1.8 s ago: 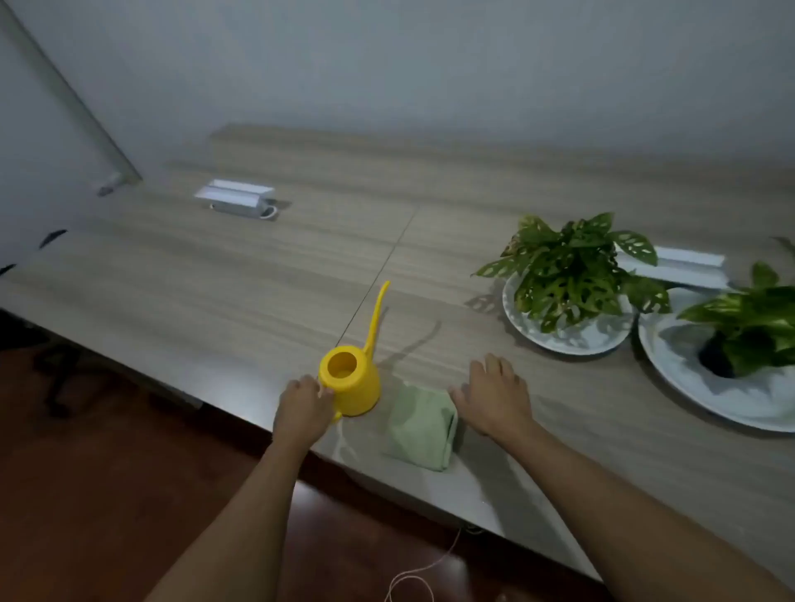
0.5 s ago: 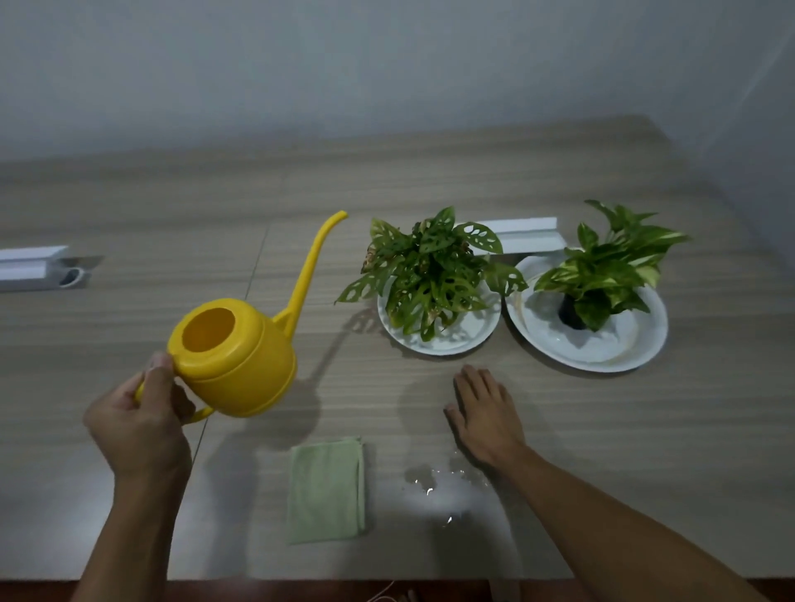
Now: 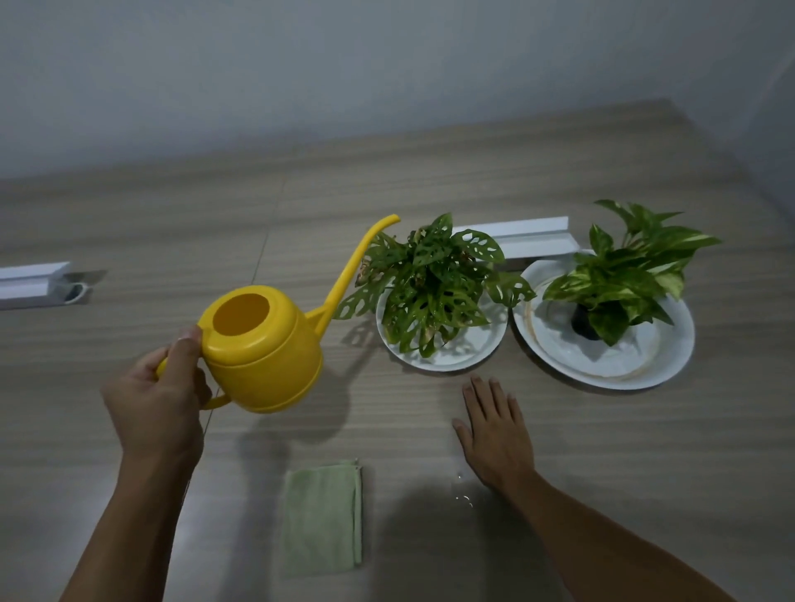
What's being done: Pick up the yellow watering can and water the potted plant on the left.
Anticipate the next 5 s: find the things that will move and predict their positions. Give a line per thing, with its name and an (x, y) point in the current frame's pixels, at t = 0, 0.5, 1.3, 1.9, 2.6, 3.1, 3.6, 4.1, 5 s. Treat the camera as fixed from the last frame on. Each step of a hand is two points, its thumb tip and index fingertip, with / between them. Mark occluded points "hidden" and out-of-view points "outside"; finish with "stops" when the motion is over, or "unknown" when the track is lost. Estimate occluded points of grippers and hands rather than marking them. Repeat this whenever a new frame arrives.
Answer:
yellow watering can: (262, 349) (263, 331) (268, 309) (252, 324) (275, 298) (263, 319) (291, 299) (269, 307) (284, 299)
left hand: (190, 330)/(208, 369) (204, 289)/(210, 331) (220, 254)/(214, 299) (201, 266)/(203, 307) (228, 238)/(226, 282) (215, 258)/(216, 299) (248, 240)/(239, 287) (228, 243)/(218, 289) (239, 238)/(243, 276)

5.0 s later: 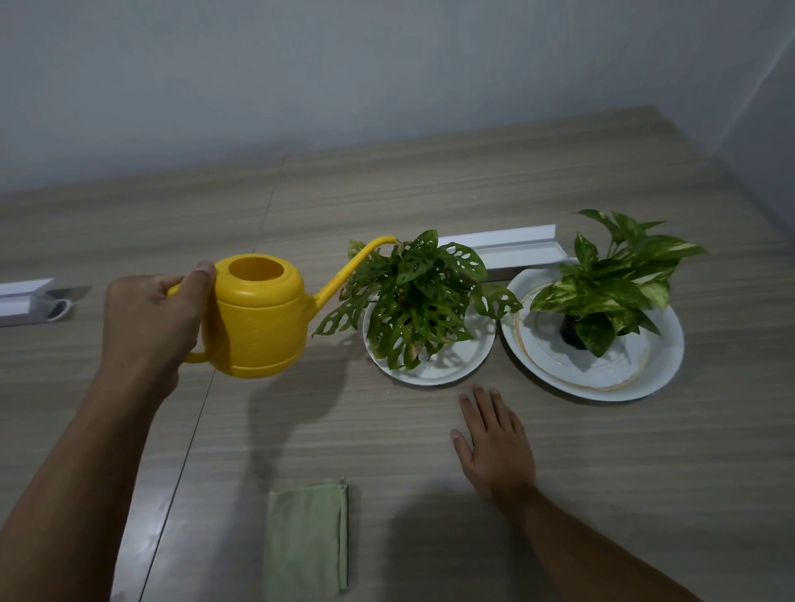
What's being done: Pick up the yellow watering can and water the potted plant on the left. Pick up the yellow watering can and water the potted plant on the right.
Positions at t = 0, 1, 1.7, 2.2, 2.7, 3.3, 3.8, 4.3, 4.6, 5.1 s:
yellow watering can: (256, 317) (255, 311) (254, 334) (253, 316) (251, 341) (252, 323) (274, 377) (379, 365) (481, 342) (527, 336)
left hand: (206, 255)/(212, 294) (205, 248)/(207, 293) (204, 269)/(198, 317) (205, 247)/(202, 296) (205, 272)/(196, 322) (202, 253)/(205, 302) (212, 340)/(214, 389) (314, 325)/(313, 376) (425, 297)/(420, 356) (501, 282)/(455, 338)
right hand: (457, 432)/(466, 399) (460, 429)/(469, 395) (460, 431)/(469, 396) (461, 429)/(469, 394) (460, 431)/(469, 396) (461, 429)/(471, 393) (484, 432)/(493, 395) (624, 462)/(629, 428) (684, 437)/(688, 403) (675, 427)/(672, 391)

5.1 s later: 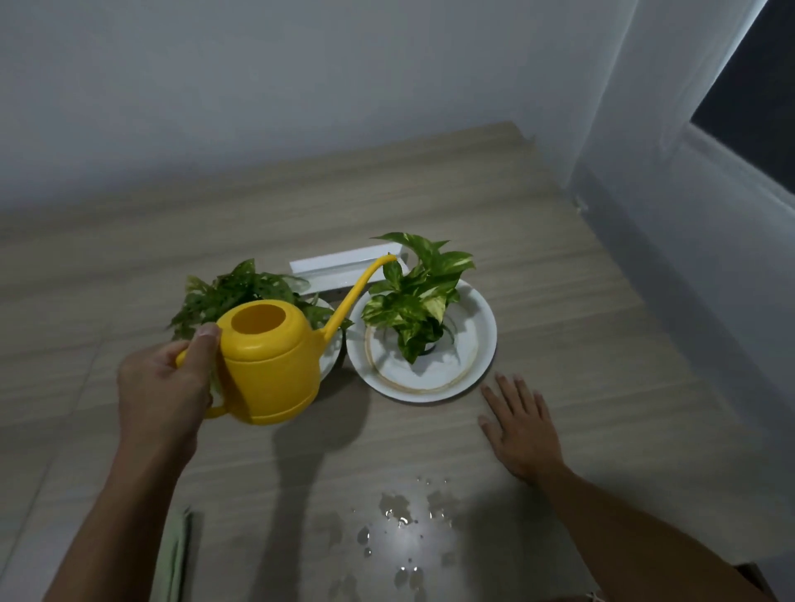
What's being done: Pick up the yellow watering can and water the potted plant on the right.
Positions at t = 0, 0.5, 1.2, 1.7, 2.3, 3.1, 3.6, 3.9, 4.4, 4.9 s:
yellow watering can: (268, 362) (268, 357) (271, 331) (259, 360) (279, 335) (282, 341) (270, 328) (268, 326) (278, 323) (266, 319)
left hand: (210, 322)/(205, 371) (225, 302)/(208, 355) (236, 266)/(226, 308) (225, 294)/(215, 337) (244, 270)/(238, 310) (253, 272)/(238, 318) (244, 258)/(226, 300) (241, 253)/(235, 273) (258, 247)/(246, 289) (248, 239)/(230, 280)

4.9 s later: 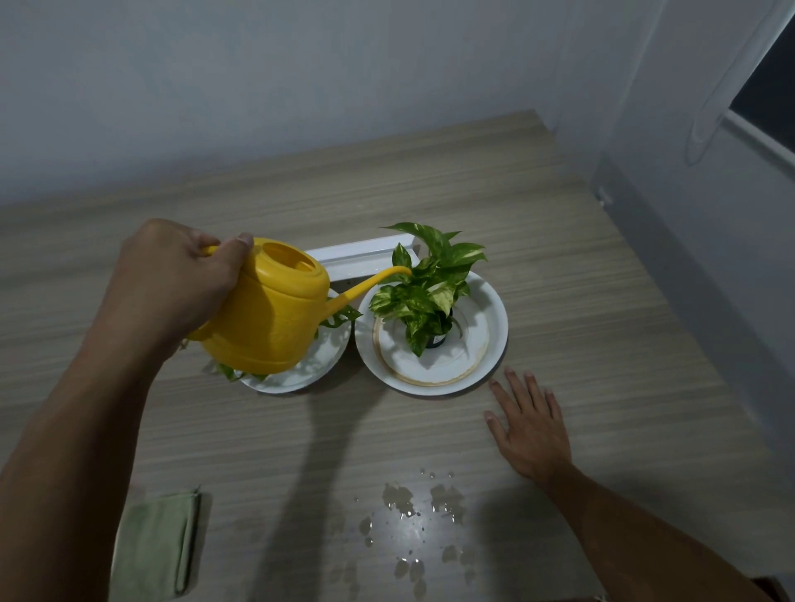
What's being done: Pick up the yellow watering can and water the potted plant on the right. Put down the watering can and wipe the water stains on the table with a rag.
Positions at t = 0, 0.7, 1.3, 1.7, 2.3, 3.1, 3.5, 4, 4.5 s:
yellow watering can: (268, 307) (269, 296) (279, 288) (280, 293) (264, 391) outside (9, 568) (19, 556) (19, 556)
left hand: (250, 225)/(234, 267) (258, 211)/(237, 240) (271, 197)/(245, 219) (271, 207)/(248, 232) (201, 364)/(207, 397) outside outside outside (172, 534)/(180, 495)
right hand: (492, 414)/(497, 382) (492, 414)/(497, 382) (492, 413)/(497, 380) (491, 413)/(497, 381) (482, 422)/(490, 406) (234, 473)/(248, 439) (229, 464)/(241, 435) (253, 452)/(265, 424) (288, 444)/(299, 413)

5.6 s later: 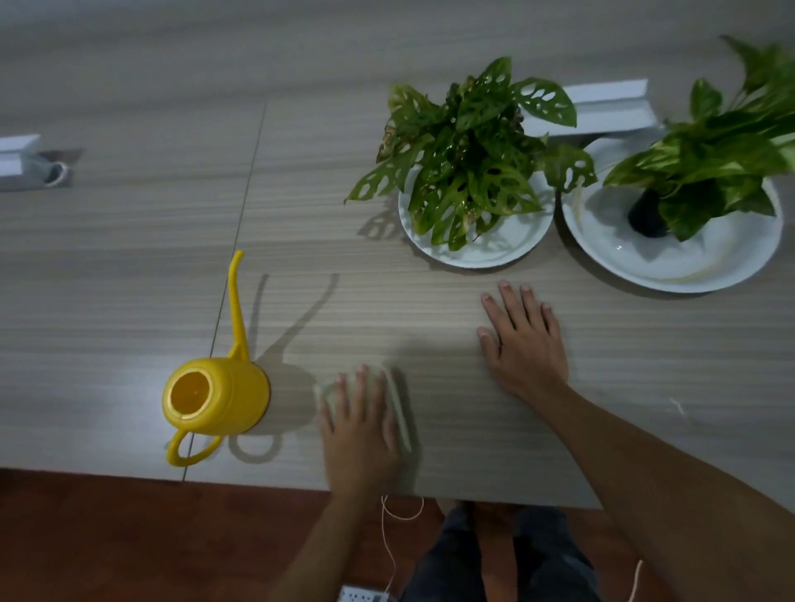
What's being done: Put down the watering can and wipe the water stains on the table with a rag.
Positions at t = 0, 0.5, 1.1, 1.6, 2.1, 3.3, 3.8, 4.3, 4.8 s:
folded light green rag: (363, 413) (386, 438) (429, 415) (424, 400) (430, 413) (471, 379) (455, 396) (476, 406) (493, 422)
left hand: (388, 413)/(374, 372) (412, 441)/(403, 397) (458, 418)/(456, 374) (454, 401)/(452, 359) (459, 414)/(456, 370) (501, 378)/(500, 337) (484, 395)/(486, 350) (509, 407)/(509, 364) (528, 429)/(524, 383)
right hand: (487, 330)/(493, 297) (499, 336)/(503, 303) (498, 336)/(502, 304) (498, 337)/(501, 304) (498, 337)/(502, 304) (532, 333)/(532, 298) (531, 331)/(532, 296) (531, 333)/(532, 296) (612, 352)/(611, 319)

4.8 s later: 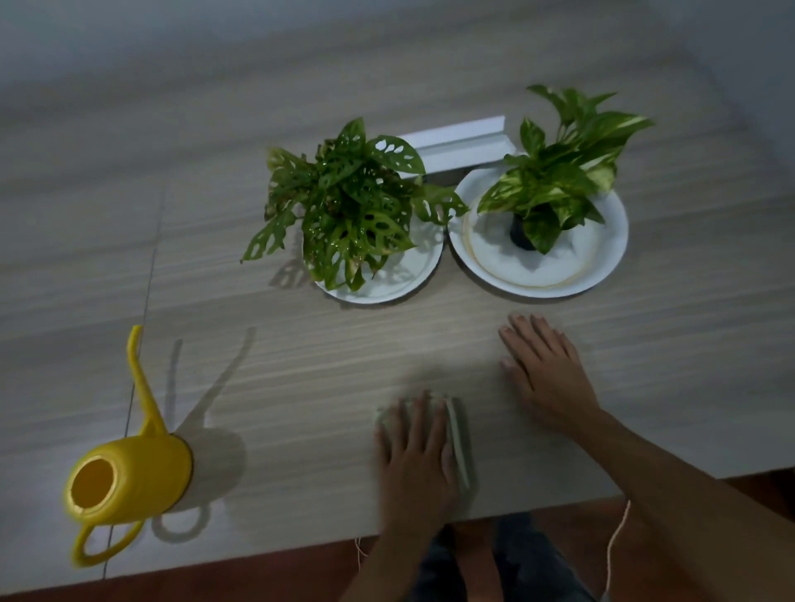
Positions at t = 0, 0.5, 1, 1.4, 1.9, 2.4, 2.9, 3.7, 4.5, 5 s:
folded light green rag: (421, 446) (442, 454) (442, 453) (430, 378) (445, 328) (509, 398) (553, 434) (496, 373) (502, 434) (461, 329)
left hand: (447, 448)/(439, 403) (465, 451)/(452, 407) (465, 448)/(441, 410) (448, 367)/(425, 340) (465, 325)/(444, 299) (531, 393)/(521, 354) (577, 432)/(565, 387) (518, 371)/(500, 335) (520, 431)/(498, 391) (479, 327)/(458, 308)
right hand: (509, 360)/(506, 329) (562, 354)/(553, 324) (563, 357)/(553, 324) (563, 357)/(553, 323) (561, 357)/(553, 322) (564, 355)/(552, 323) (614, 339)/(606, 308) stops

